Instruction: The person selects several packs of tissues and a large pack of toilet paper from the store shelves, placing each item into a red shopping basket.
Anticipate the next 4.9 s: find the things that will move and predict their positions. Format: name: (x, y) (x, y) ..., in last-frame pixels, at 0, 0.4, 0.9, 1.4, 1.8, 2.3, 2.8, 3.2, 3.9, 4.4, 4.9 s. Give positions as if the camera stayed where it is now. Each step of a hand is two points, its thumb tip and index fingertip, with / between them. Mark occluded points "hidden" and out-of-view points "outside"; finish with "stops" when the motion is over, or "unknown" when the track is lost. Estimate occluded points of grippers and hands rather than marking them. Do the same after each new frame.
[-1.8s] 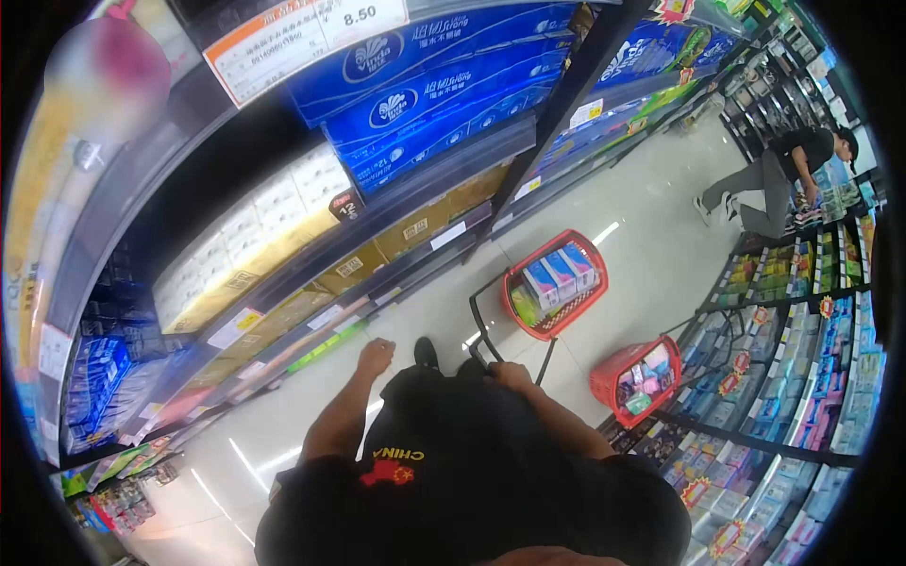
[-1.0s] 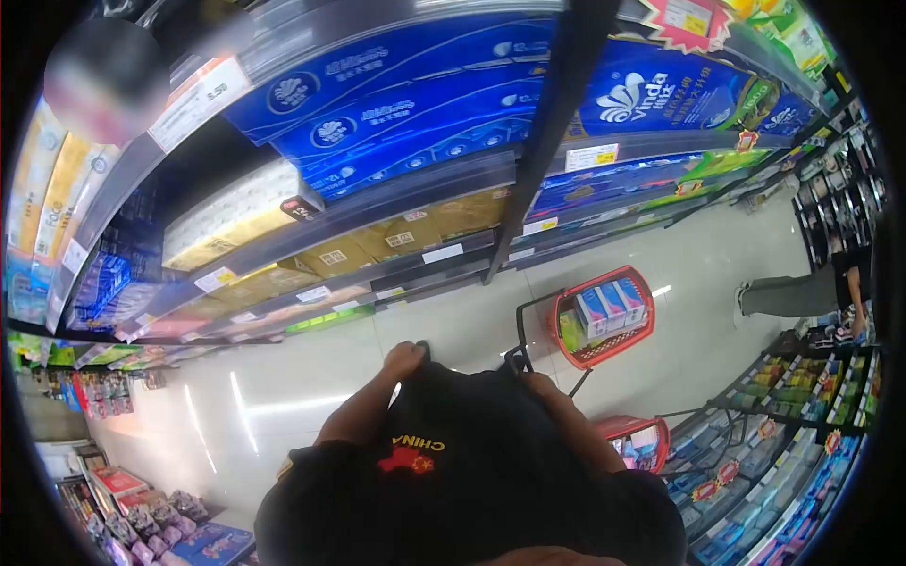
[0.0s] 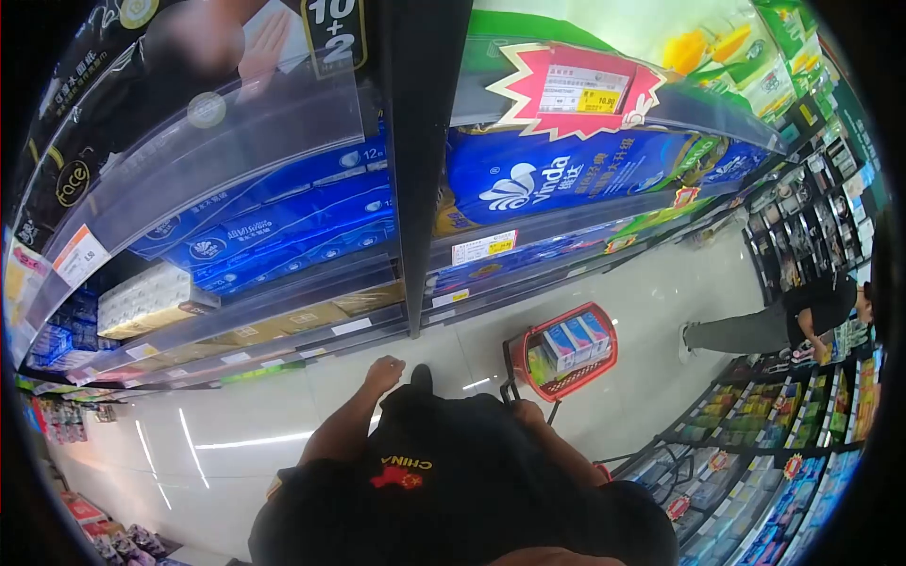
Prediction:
red wheeled shopping basket: (569, 352) (573, 348) (589, 338) (584, 339) (571, 335) (570, 335) (575, 334) (576, 334) (577, 335) (583, 327) (587, 327)
left hand: (401, 363)/(400, 370) (394, 393)/(389, 392) (446, 393)/(443, 391) (432, 391)/(430, 389) (441, 364)/(438, 369) (441, 383)/(439, 379) (456, 383)/(450, 382) (476, 385)/(476, 384) (457, 393)/(452, 395) (460, 347)/(459, 347) (512, 271)/(507, 263)
right hand: (501, 411)/(508, 410) (509, 388)/(513, 382) (553, 369)/(553, 364) (549, 370)/(551, 362) (546, 376)/(545, 371) (536, 375)/(537, 369) (548, 372)/(550, 368) (553, 378)/(554, 373) (532, 385)/(541, 380) (541, 352)/(545, 354) (559, 340)/(564, 346)

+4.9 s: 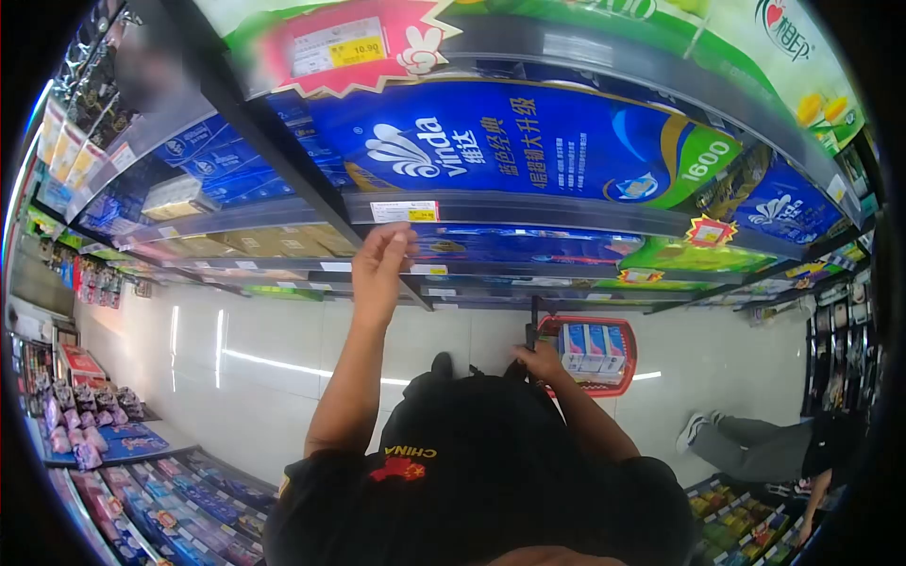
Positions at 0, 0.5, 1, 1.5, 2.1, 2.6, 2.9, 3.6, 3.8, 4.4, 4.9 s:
blue and green Vinda 1600 toilet paper pack: (529, 143) (530, 146) (545, 146) (536, 146) (536, 144) (532, 156) (525, 195) (538, 200) (542, 198) (530, 203) (529, 205)
left hand: (401, 235)/(408, 228) (360, 171)/(303, 133) (345, 115)/(296, 92) (346, 108)/(313, 90) (341, 154)/(292, 123) (330, 208)/(291, 169) (327, 228)/(284, 188) (333, 261)/(306, 229) (336, 265)/(308, 235) (333, 270)/(313, 241) (336, 275)/(310, 249)
right hand: (516, 349)/(522, 359) (563, 314)/(566, 319) (738, 179)/(752, 165) (731, 134)/(730, 118) (750, 172)/(744, 148) (754, 220)/(751, 191) (751, 245)/(750, 222) (729, 268)/(724, 240) (727, 271)/(721, 243) stops

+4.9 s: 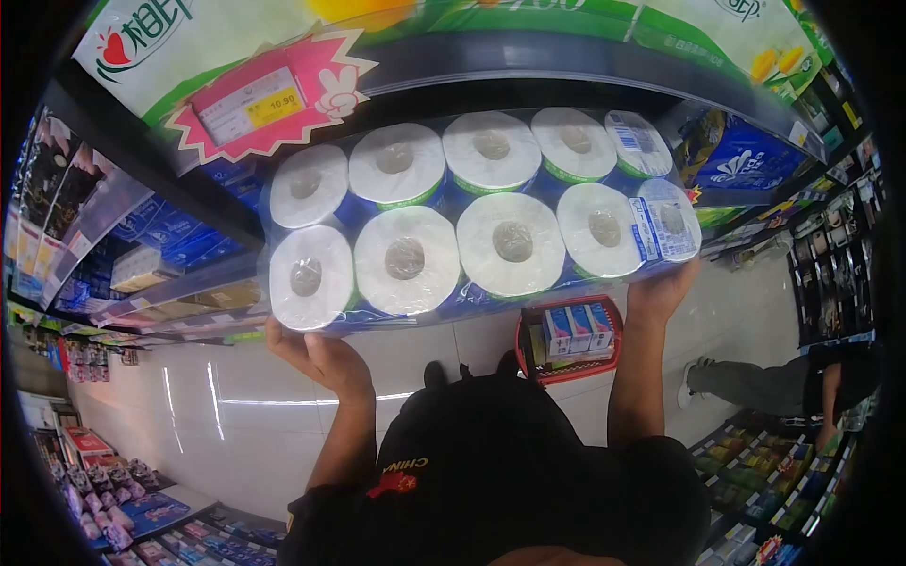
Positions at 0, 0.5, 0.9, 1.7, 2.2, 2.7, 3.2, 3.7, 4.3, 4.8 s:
left hand: (307, 331)/(277, 307) (308, 333)/(277, 309) (308, 332)/(277, 307) (275, 284)/(246, 248) (296, 319)/(265, 292) (301, 330)/(271, 303) (301, 334)/(275, 308) stops
right hand: (694, 246)/(681, 216) (693, 247)/(681, 218) (693, 246)/(680, 216) (713, 209)/(697, 186) (702, 245)/(687, 218) (696, 255)/(683, 225) stops

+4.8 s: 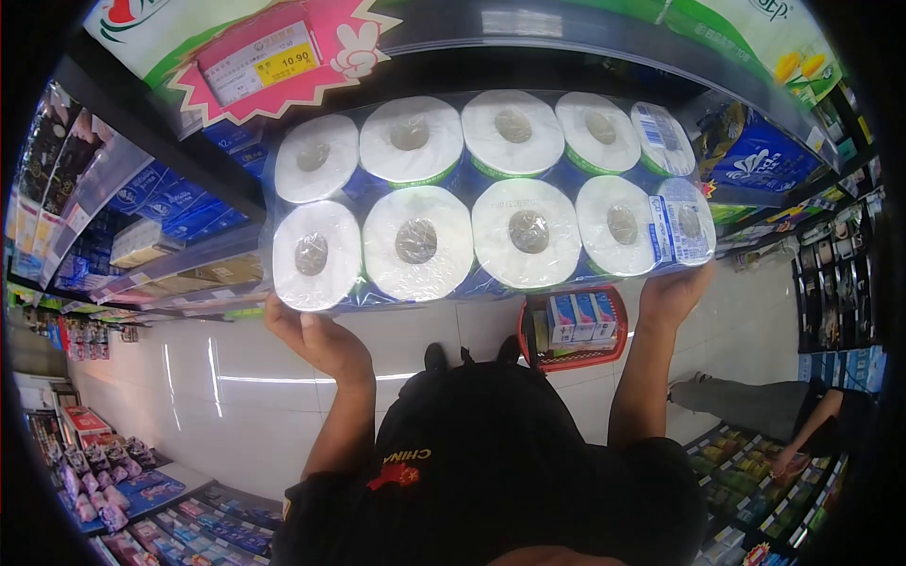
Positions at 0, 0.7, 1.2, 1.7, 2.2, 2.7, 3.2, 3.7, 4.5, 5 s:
blue and green Vinda 1600 toilet paper pack: (497, 195) (496, 195) (496, 196) (496, 197) (497, 196) (497, 196) (497, 196) (497, 197) (498, 197) (478, 181)
left hand: (304, 314)/(280, 286) (306, 314)/(281, 286) (307, 314)/(280, 287) (306, 315)/(280, 287) (306, 314)/(281, 287) (306, 315)/(279, 289) (307, 314)/(281, 288) (304, 317)/(282, 288) (303, 316)/(277, 283) (276, 257)/(240, 214)
right hand: (709, 253)/(697, 222) (709, 253)/(697, 222) (709, 254)/(698, 223) (709, 253)/(698, 223) (709, 254)/(697, 222) (709, 254)/(697, 223) (708, 254)/(697, 224) (708, 254)/(697, 224) (715, 245)/(702, 215) (729, 191)/(714, 167)

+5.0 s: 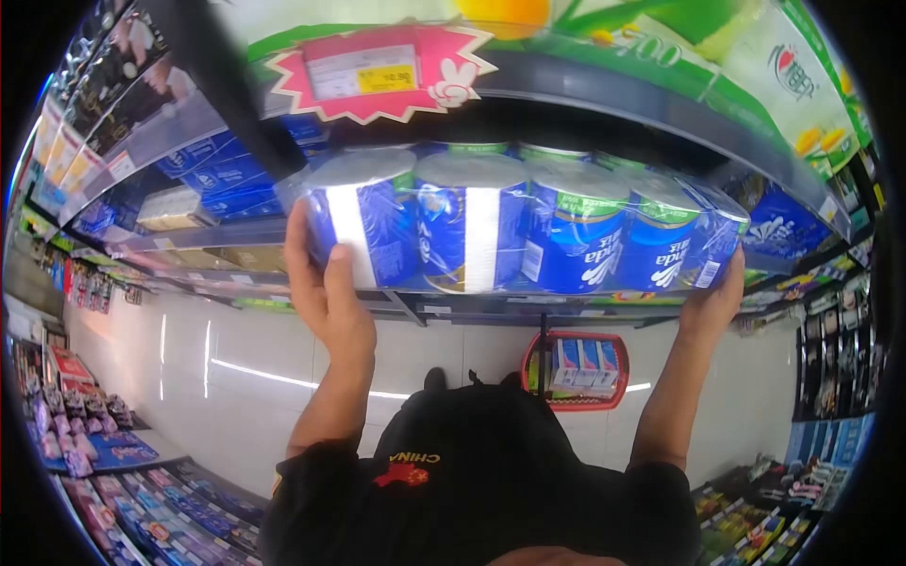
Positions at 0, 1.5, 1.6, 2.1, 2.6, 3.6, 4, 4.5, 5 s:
red wheeled shopping basket: (576, 371) (576, 371) (576, 371) (608, 359) (623, 362) (621, 373) (629, 378) (666, 391) (697, 399)
blue and green Vinda 1600 toilet paper pack: (521, 218) (537, 169) (551, 170) (694, 196) stops
left hand: (336, 250)/(306, 203) (393, 165)/(326, 128) (402, 186)/(341, 146) (529, 350)/(525, 334) (560, 359)/(559, 347) (496, 353)/(493, 341) (492, 356)/(488, 345) (568, 376)/(563, 364) (631, 415)/(630, 402)
right hand: (740, 254)/(730, 231) (708, 188)/(713, 175) (705, 209)/(715, 192) (578, 357)/(593, 345) (579, 362)/(590, 350) (554, 359)/(569, 352) (556, 373)/(573, 364) (601, 386)/(610, 382) (643, 383)/(647, 380)

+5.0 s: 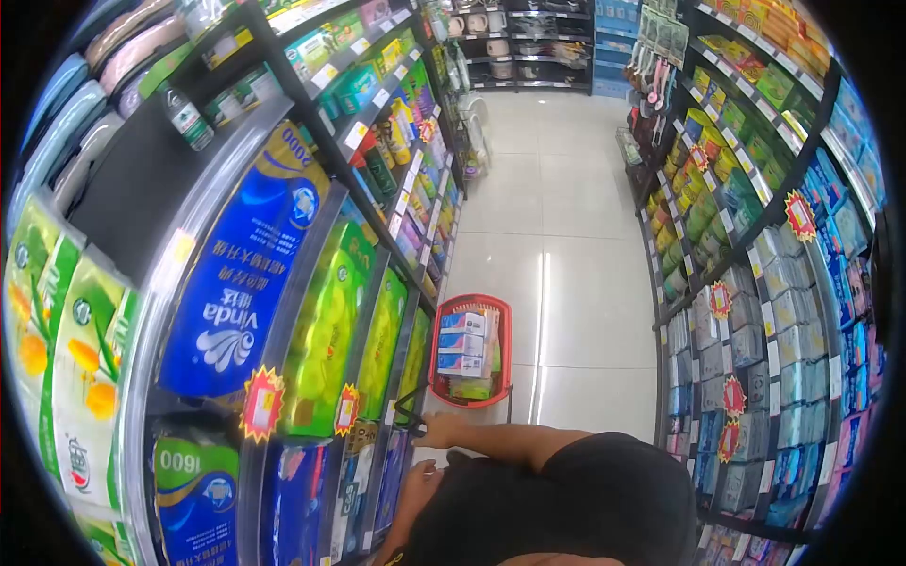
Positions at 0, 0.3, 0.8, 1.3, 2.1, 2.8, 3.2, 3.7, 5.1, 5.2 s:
red wheeled shopping basket: (470, 350) (468, 328) (441, 292) (443, 263) (454, 249) (451, 258) stops
blue and gold Vinda 2000 toilet paper pack: (241, 269) (241, 269) (241, 269) (241, 269) (241, 269) (255, 277) (265, 283) (268, 275) (278, 284) (279, 284)
left hand: (441, 472)/(434, 462) (446, 448)/(440, 441) (408, 380)/(406, 377) (357, 338)/(354, 338) (228, 383)/(223, 391) (172, 378)/(165, 393) (161, 369)/(154, 392) (157, 371)/(155, 384) (178, 383)/(166, 388) (179, 385)/(168, 391)
right hand: (416, 445)/(429, 420) (420, 427)/(430, 405) (415, 369)/(423, 348) (426, 339)/(428, 318) (439, 303)/(439, 294) (388, 250)/(389, 249) (303, 161)/(300, 140) (283, 142)/(284, 120) (315, 125)/(316, 122) (317, 125)/(318, 122)

